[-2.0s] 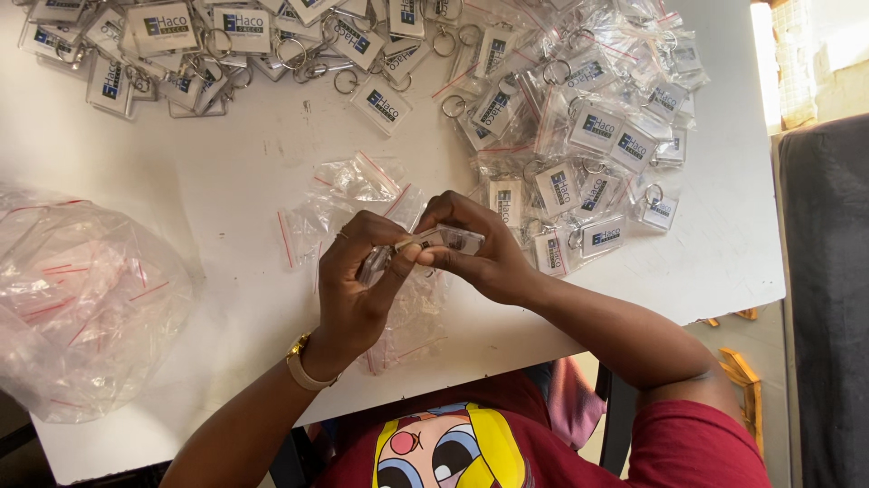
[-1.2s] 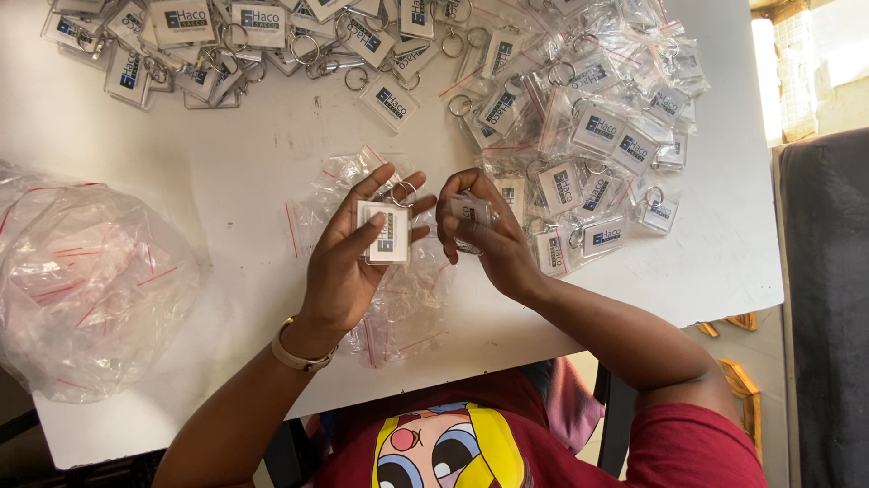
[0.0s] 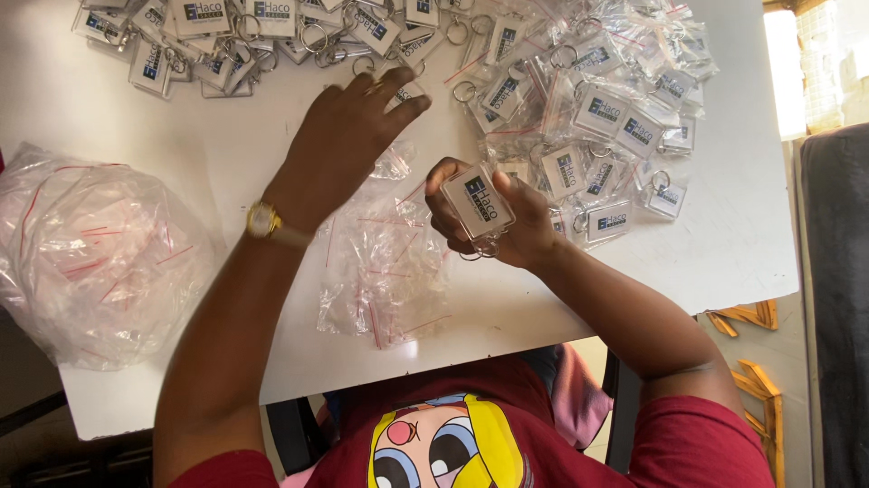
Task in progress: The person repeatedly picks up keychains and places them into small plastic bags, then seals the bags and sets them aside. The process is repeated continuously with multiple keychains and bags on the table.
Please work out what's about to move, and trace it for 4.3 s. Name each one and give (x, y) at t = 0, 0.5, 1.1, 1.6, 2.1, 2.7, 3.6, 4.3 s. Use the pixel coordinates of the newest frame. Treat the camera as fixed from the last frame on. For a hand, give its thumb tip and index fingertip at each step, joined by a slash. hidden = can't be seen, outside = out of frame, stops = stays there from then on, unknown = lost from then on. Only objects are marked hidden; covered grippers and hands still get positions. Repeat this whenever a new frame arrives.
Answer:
stack of acrylic keychains: (481, 217) (483, 212) (469, 206) (476, 189) (485, 193) (485, 200) (484, 204) (479, 204)
acrylic Haco keychain: (405, 95) (410, 136) (417, 192) (422, 170) (434, 170) (432, 175) (430, 181) (427, 181)
small clear zip bag: hidden hidden hidden (344, 170) (357, 174) (369, 174) (378, 178) (397, 198)
left hand: (359, 125)/(419, 99) (388, 99)/(412, 80) (434, 206)/(415, 167) (357, 159)/(350, 156) (386, 182)/(361, 150) (392, 184)/(371, 181) (370, 168)/(383, 189) (397, 193)/(395, 192)
right hand: (500, 175)/(431, 193) (493, 154)/(439, 175) (423, 215)/(435, 191) (432, 189)/(443, 185) (443, 191)/(455, 182) (440, 194)/(454, 187) stops

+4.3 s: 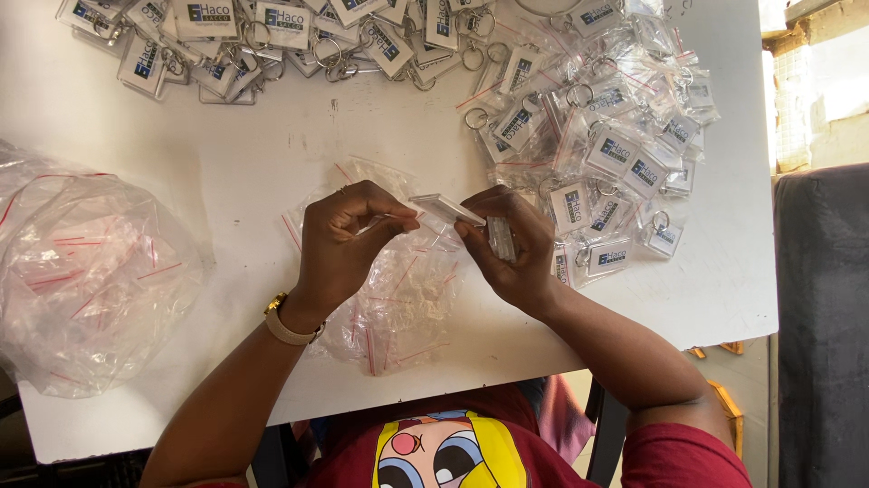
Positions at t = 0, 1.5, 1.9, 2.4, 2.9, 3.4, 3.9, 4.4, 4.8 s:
stack of acrylic keychains: (500, 237) (492, 237) (479, 253) (496, 251) (475, 268) (517, 277) (504, 247) (507, 256) (491, 270)
acrylic Haco keychain: (448, 210) (441, 219) (434, 238) (430, 260) (414, 243) (436, 244) (432, 242) (439, 248) (438, 252)
small clear zip bag: (414, 224) (425, 224) (424, 241) (427, 256) (414, 241) (436, 244) (432, 238) (439, 248) (438, 252)
left hand: (415, 219)/(413, 217) (411, 216)/(414, 225) (416, 223)/(420, 232) (426, 231)/(432, 243) (385, 220)/(408, 224) (417, 226)/(425, 222) (407, 217)/(410, 228) (431, 246)/(429, 250) (437, 243)/(432, 248)
right hand: (460, 222)/(470, 221) (451, 223)/(455, 218) (447, 245)/(450, 238) (443, 260)/(452, 248) (435, 266)/(441, 255) (464, 259)/(471, 260) (456, 244)/(460, 246) (456, 247)/(463, 246) (443, 258)/(450, 255)

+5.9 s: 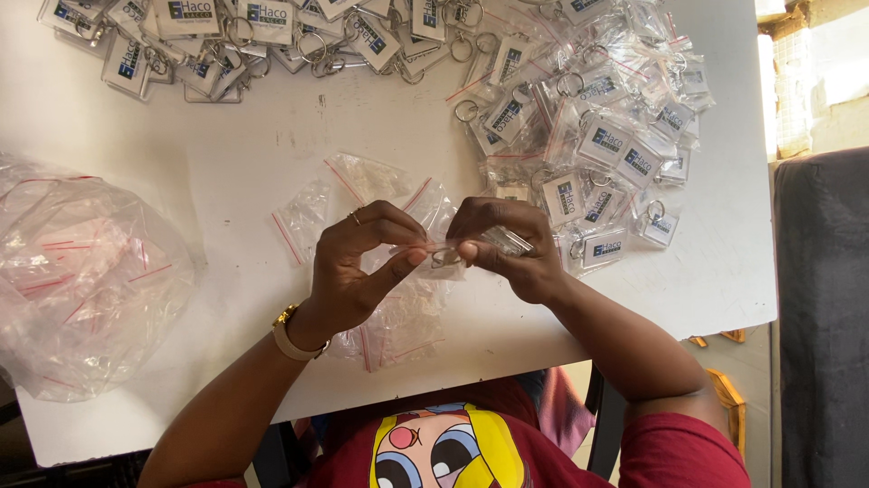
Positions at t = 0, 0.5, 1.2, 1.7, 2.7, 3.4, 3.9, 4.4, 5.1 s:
stack of acrylic keychains: (505, 243) (491, 260) (482, 248) (494, 254) (699, 128) (503, 228) (498, 222) (470, 254) (460, 273)
acrylic Haco keychain: hidden hidden hidden hidden hidden (505, 218) (488, 215) (460, 250) (417, 273)
acrylic Haco keychain: (441, 260) (429, 230) (430, 239) (431, 239) hidden (639, 69) stops
small clear zip bag: (441, 259) (429, 230) (430, 239) (431, 239) hidden (639, 66) stops
small clear zip bag: hidden hidden hidden hidden hidden (424, 238) (387, 206) (410, 236) (406, 234)
left hand: (422, 251)/(424, 252) (421, 241)/(426, 242) (428, 242)/(424, 247) (426, 245)/(422, 252) (424, 234)/(428, 235) (432, 235)/(425, 230) (396, 196)/(374, 181) (409, 219)/(389, 220) (405, 233)/(407, 234)
right hand: (458, 244)/(453, 248) (442, 242)/(434, 234) (430, 249)/(436, 242) (444, 248)/(450, 248) (693, 78)/(687, 89) (480, 203)/(466, 191) (471, 210)/(457, 179) (435, 248)/(424, 236) (432, 289)/(419, 275)

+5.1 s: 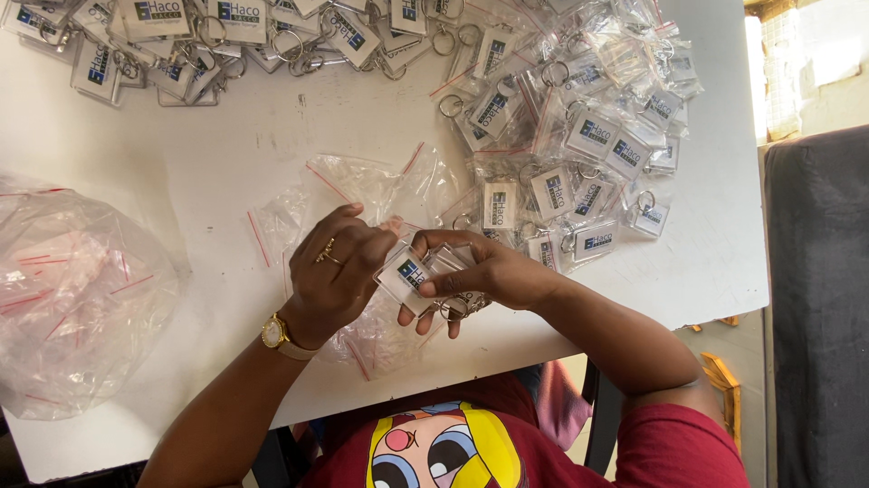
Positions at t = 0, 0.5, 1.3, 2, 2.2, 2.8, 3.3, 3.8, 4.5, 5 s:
stack of acrylic keychains: (451, 275) (459, 263) (462, 263) (467, 263) (465, 258) (480, 232) (478, 242) (487, 269) (502, 266) (494, 263)
acrylic Haco keychain: (407, 277) (413, 258) (412, 252) (411, 223) (410, 222) (397, 221) (425, 239) (433, 240) (435, 248) (428, 253)
small clear zip bag: (394, 237) (405, 246) (410, 246) (409, 221) (408, 218) (397, 221) (425, 240) (430, 240) (432, 246) (428, 252)
left hand: (392, 237)/(395, 238) (397, 244)/(404, 242) (393, 257)/(402, 249) (391, 263)/(426, 265) (390, 258)/(427, 265) (389, 231)/(372, 206) (405, 248)/(395, 224) (409, 247)/(396, 226) (419, 240)/(408, 243) (414, 249)/(400, 250)
right hand: (422, 293)/(410, 278) (419, 264)/(422, 256) (423, 263)/(435, 269) (433, 241)/(435, 249) (439, 234)/(436, 242) (447, 242)/(428, 215) (435, 235)/(428, 208) (452, 240)/(452, 240) (457, 255)/(454, 253) (437, 253)/(443, 247)

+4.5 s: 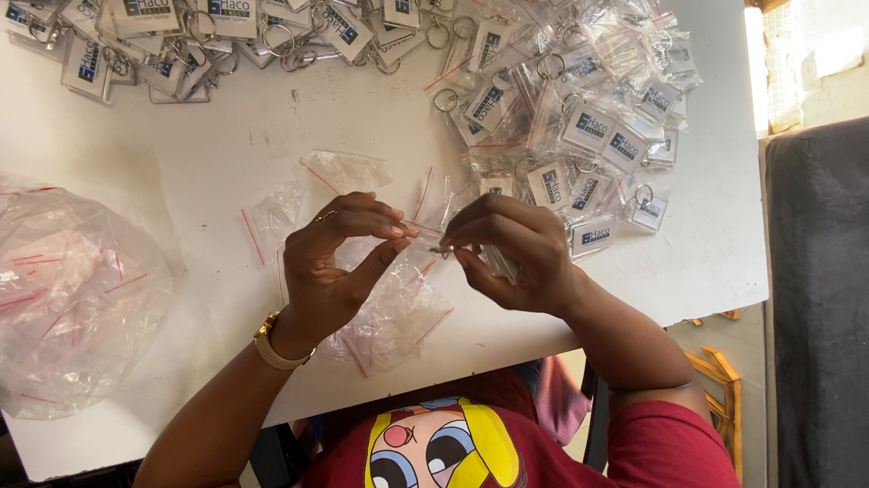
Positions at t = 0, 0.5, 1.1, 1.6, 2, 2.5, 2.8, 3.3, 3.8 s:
stack of acrylic keychains: (497, 262) (489, 259) (497, 271) (494, 269) (500, 269) (488, 259) (482, 257) (485, 243) (476, 253)
left hand: (413, 236)/(402, 239) (409, 245)/(394, 247) (398, 249)/(391, 234) (411, 254)/(410, 252) (420, 262)/(424, 243) (409, 254)/(407, 257) (404, 247)/(413, 256) (407, 241)/(405, 244) (421, 254)/(417, 258)
right hand: (451, 251)/(448, 249) (431, 249)/(438, 243) (444, 265)/(443, 262) (446, 261)/(443, 263) (450, 259)/(447, 263) (433, 256)/(434, 250) (429, 256)/(427, 249) (430, 246)/(433, 240) (425, 258)/(433, 254)

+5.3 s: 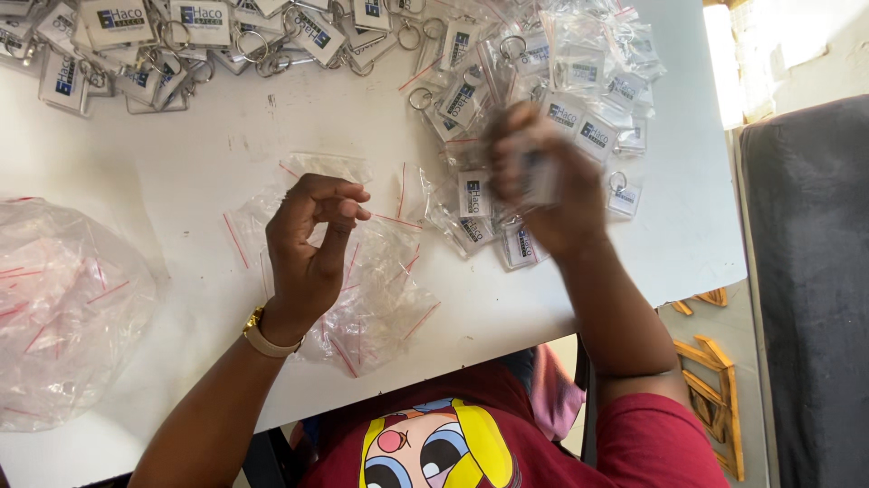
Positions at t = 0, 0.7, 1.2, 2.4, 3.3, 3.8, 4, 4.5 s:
stack of acrylic keychains: (534, 176) (475, 186) (480, 190) (448, 270) (481, 224) (471, 243) (472, 242) (457, 243)
acrylic Haco keychain: hidden (436, 181) (427, 185) (395, 239) (419, 219) (416, 229) (417, 227) (402, 232)
small clear zip bag: hidden (330, 263) (323, 261) (384, 242) (357, 220) (377, 227) (378, 227) (387, 232)
left hand: (350, 196)/(359, 196) (345, 244)/(332, 237) (341, 285)/(339, 252) (381, 246)/(391, 246) (370, 220)/(354, 192) (376, 228)/(364, 197) (378, 228)/(368, 197) (384, 233)/(374, 219)
right hand: (534, 142)/(510, 123) (447, 188)/(440, 168) (447, 186)/(445, 176) (411, 251)/(404, 249) (427, 224)/(433, 212) (418, 233)/(416, 220) (421, 230)/(419, 217) (408, 232)/(405, 226)

